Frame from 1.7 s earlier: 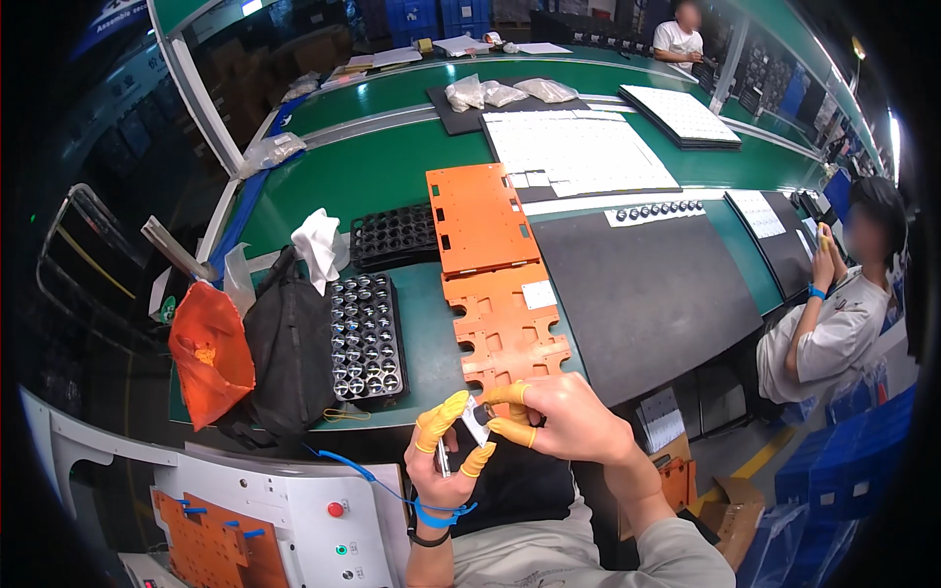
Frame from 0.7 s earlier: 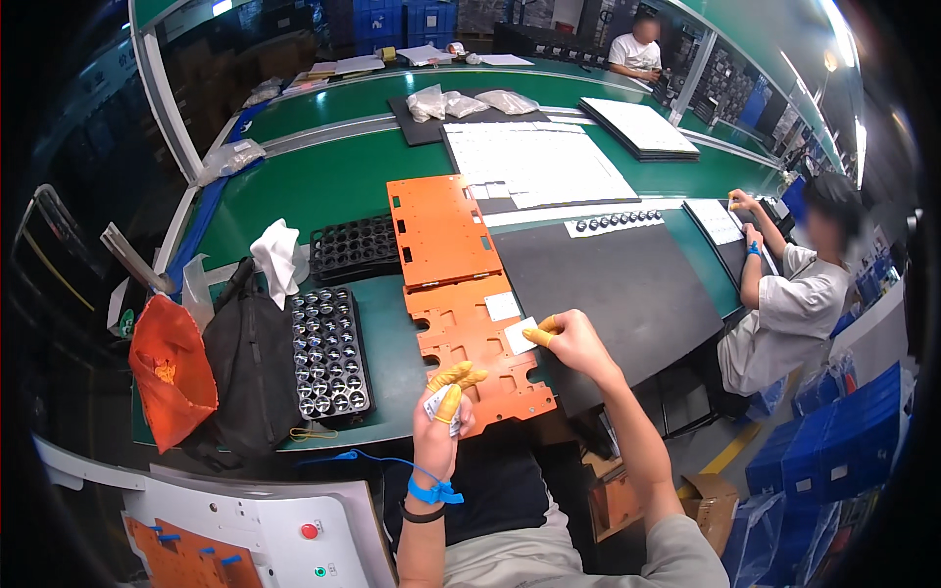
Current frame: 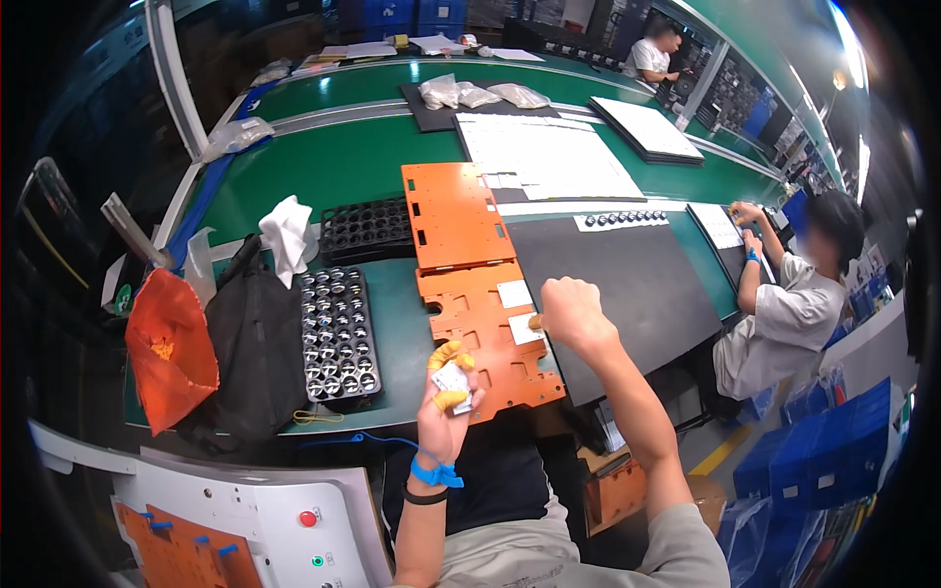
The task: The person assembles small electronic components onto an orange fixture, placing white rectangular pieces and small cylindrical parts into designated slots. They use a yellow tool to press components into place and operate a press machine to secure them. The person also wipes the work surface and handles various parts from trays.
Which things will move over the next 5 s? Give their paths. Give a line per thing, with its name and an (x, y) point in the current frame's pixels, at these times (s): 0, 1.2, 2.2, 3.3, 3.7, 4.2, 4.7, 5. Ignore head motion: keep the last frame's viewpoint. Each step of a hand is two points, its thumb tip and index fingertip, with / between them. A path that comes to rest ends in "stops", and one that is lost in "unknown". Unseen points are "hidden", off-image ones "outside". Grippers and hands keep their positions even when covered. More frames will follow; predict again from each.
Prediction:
white rectangular circuit board: (450, 379) (414, 415) (429, 408) (546, 359) stops
white rectangular circuit board: hidden hidden hidden hidden hidden (421, 414) (394, 428) (389, 421)
small black cylindrical component: hidden (353, 301) (441, 407) hidden hidden hidden hidden hidden
left hand: (460, 382)/(456, 347) (397, 412)/(417, 386) (436, 412)/(428, 384) (487, 390)/(478, 371) (480, 387)/(483, 380) (434, 423)/(421, 389) (404, 438)/(386, 391) (384, 427)/(388, 385)
right hand: (537, 318)/(551, 312) (352, 310)/(366, 292) (454, 418)/(443, 394) (552, 363)/(552, 364) (546, 369)/(561, 384) (537, 355)/(567, 357) (363, 298)/(369, 274) (349, 276)/(350, 256)

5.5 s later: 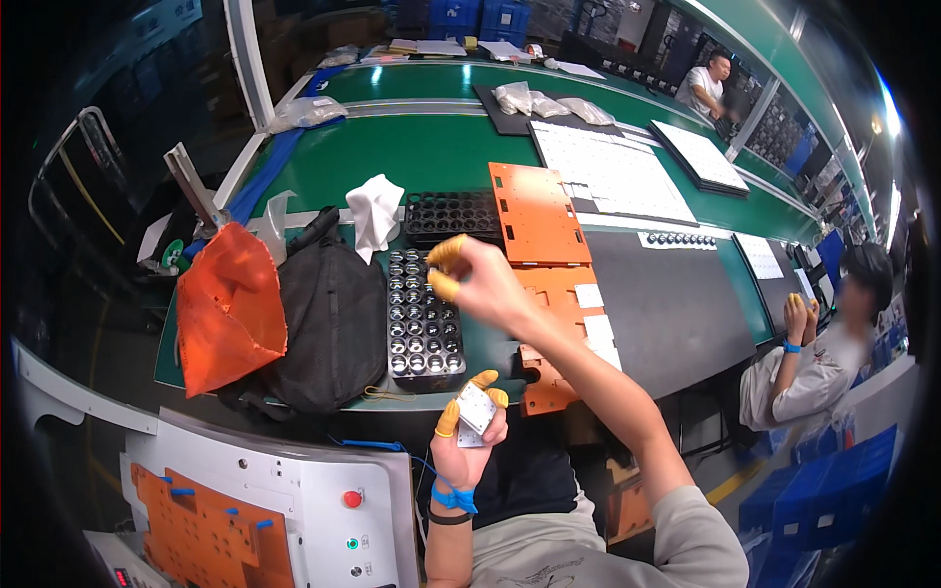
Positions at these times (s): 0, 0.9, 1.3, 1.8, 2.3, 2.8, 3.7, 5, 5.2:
white rectangular circuit board: (475, 407) (554, 396) (559, 398) (560, 398) (572, 392) (582, 387) (582, 398) (580, 410) (586, 411)
small black cylindrical component: (437, 272) (545, 400) (545, 402) (549, 395) (557, 390) (565, 385) (553, 394) (554, 405) (559, 407)
left hand: (447, 401)/(493, 374) (517, 398)/(530, 379) (530, 399)/(535, 380) (534, 399)/(529, 377) (544, 397)/(540, 374) (524, 389)/(545, 370) (520, 391)/(545, 382) (540, 405)/(546, 399) (548, 409)/(552, 407)
right hand: (435, 282)/(437, 264) (553, 412)/(553, 385) (551, 415)/(553, 387) (544, 426)/(553, 382) (558, 406)/(567, 370) (558, 397)/(570, 369) (555, 405)/(561, 374) (555, 429)/(562, 392) (555, 413)/(564, 390)

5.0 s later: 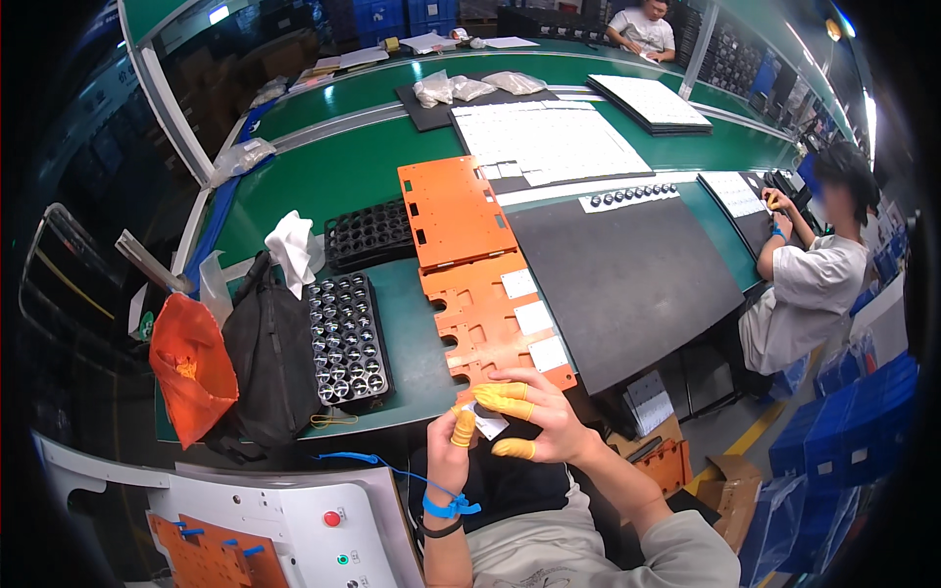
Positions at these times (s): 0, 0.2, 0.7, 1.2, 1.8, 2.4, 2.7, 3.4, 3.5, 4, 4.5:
white rectangular circuit board: (490, 423) (500, 423) (497, 416) (461, 383) (467, 379) stops
white rectangular circuit board: hidden hidden hidden hidden hidden (416, 451) (398, 453) (398, 446) (397, 443) (432, 442) (464, 448)
small black cylindrical component: hidden hidden hidden hidden hidden hidden (363, 382) (381, 412) (401, 433) (446, 441) (476, 448)
left hand: (470, 414)/(485, 403) (479, 416)/(494, 411) (494, 418)/(483, 405) (450, 382)/(438, 388) (461, 383)/(445, 385) (441, 452)/(412, 426) (419, 450)/(397, 430) (380, 465)/(395, 411) (383, 469)/(395, 406) (467, 470)/(428, 407) (509, 461)/(463, 420)
right hand: (491, 436)/(485, 399) (491, 419)/(489, 396) (492, 426)/(487, 394) (520, 390)/(515, 372) (501, 394)/(494, 379) (383, 388)/(379, 373) (354, 394)/(367, 374) (391, 422)/(379, 397) (414, 442)/(390, 417) (458, 450)/(437, 421) (488, 456)/(479, 437)

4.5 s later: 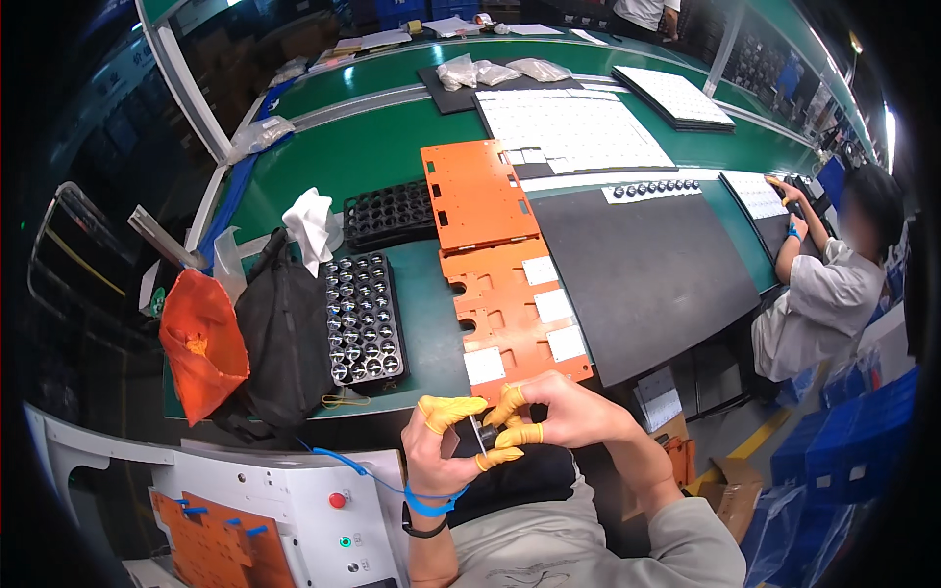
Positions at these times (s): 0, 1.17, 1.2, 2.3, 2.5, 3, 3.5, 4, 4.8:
white rectangular circuit board: (478, 435) (482, 443) (481, 444) (493, 436) (490, 433) (483, 424) (516, 436) (519, 404) (470, 325)
small black cylindrical component: (490, 435) (493, 441) (492, 442) (504, 434) (501, 434) (499, 430) (513, 428) (518, 400) hidden
left hand: (522, 450)/(479, 406) (526, 463)/(481, 410) (526, 464)/(481, 410) (528, 444)/(492, 405) (529, 439)/(491, 403) (481, 433)/(492, 395) (479, 418)/(522, 393) (530, 412)/(509, 386) (460, 326)/(446, 336)
right hand: (501, 444)/(493, 424) (507, 451)/(497, 433) (507, 451)/(498, 434) (516, 441)/(502, 428) (511, 438)/(498, 423) (498, 448)/(498, 416) (513, 429)/(518, 410) (527, 407)/(520, 380) (519, 448)/(513, 397)

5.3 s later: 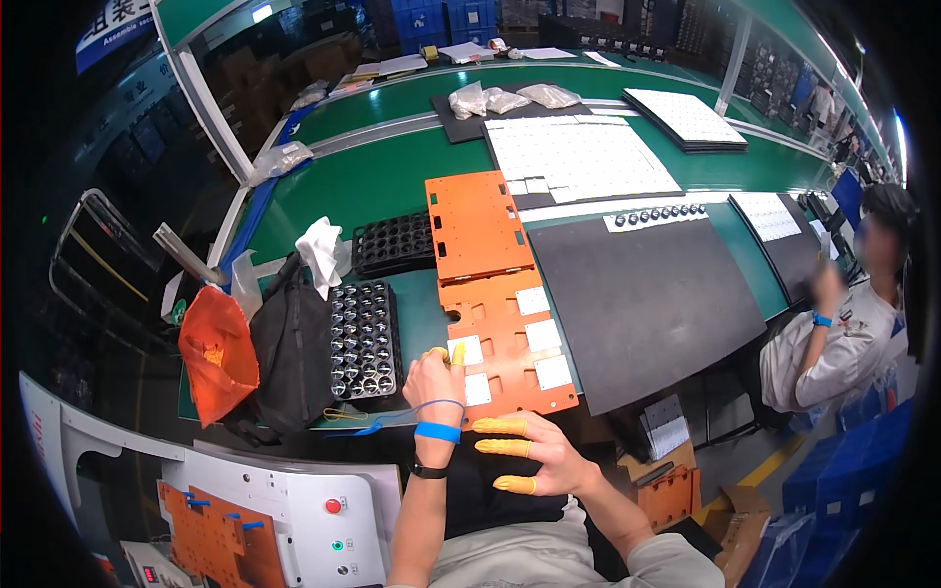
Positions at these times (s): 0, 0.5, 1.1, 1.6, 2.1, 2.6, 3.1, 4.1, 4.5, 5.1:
white rectangular circuit board: hidden hidden (366, 440) (363, 451) (378, 434) (420, 447) (417, 448) (434, 431) (463, 428) (443, 317)
small black cylindrical component: hidden hidden hidden (368, 369) (398, 432) (424, 440) (423, 441) (435, 424) (463, 422) hidden
left hand: (459, 351)/(443, 358) (453, 417)/(440, 393) (363, 455)/(362, 420) (332, 445)/(366, 425) (350, 434)/(378, 405) (405, 439)/(421, 413) (388, 435)/(414, 417) (408, 421)/(437, 405) (478, 435)/(462, 404) (438, 315)/(422, 325)
right hand: (493, 484)/(484, 445) (476, 459)/(466, 439) (366, 379)/(378, 361) (362, 373)/(377, 360) (404, 443)/(403, 419) (432, 451)/(425, 432) (437, 453)/(425, 426) (444, 437)/(434, 411) (479, 427)/(464, 401) (489, 409)/(494, 373)

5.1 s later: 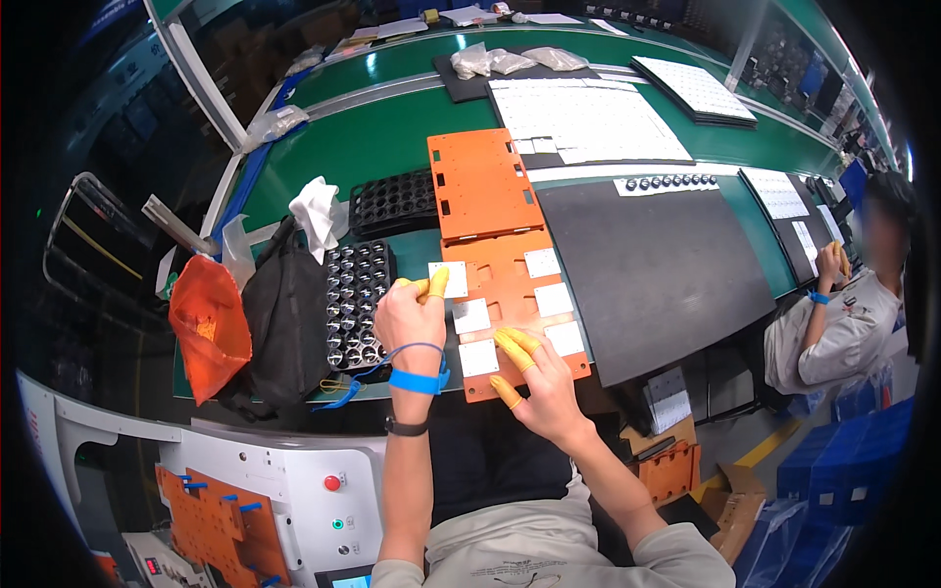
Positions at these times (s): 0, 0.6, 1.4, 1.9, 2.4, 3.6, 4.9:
orange hinged fixture: (494, 235) (494, 235) (494, 235) (498, 236) (501, 236) (519, 301) (221, 472)
white rectangular circuit board: (448, 279) (462, 275) (466, 276) (471, 274) (471, 274) hidden hidden
left hand: (443, 276)/(425, 288) (453, 274)/(440, 284) (454, 282)/(446, 290) (464, 270)/(451, 289) (463, 276)/(455, 286) (504, 390)/(479, 374) outside/(270, 584)
right hand: (496, 378)/(502, 339) (498, 374)/(501, 352) (497, 335)/(492, 304) (500, 185)/(521, 155) (522, 164)/(560, 152) (566, 350)/(575, 298) (259, 510)/(224, 429)

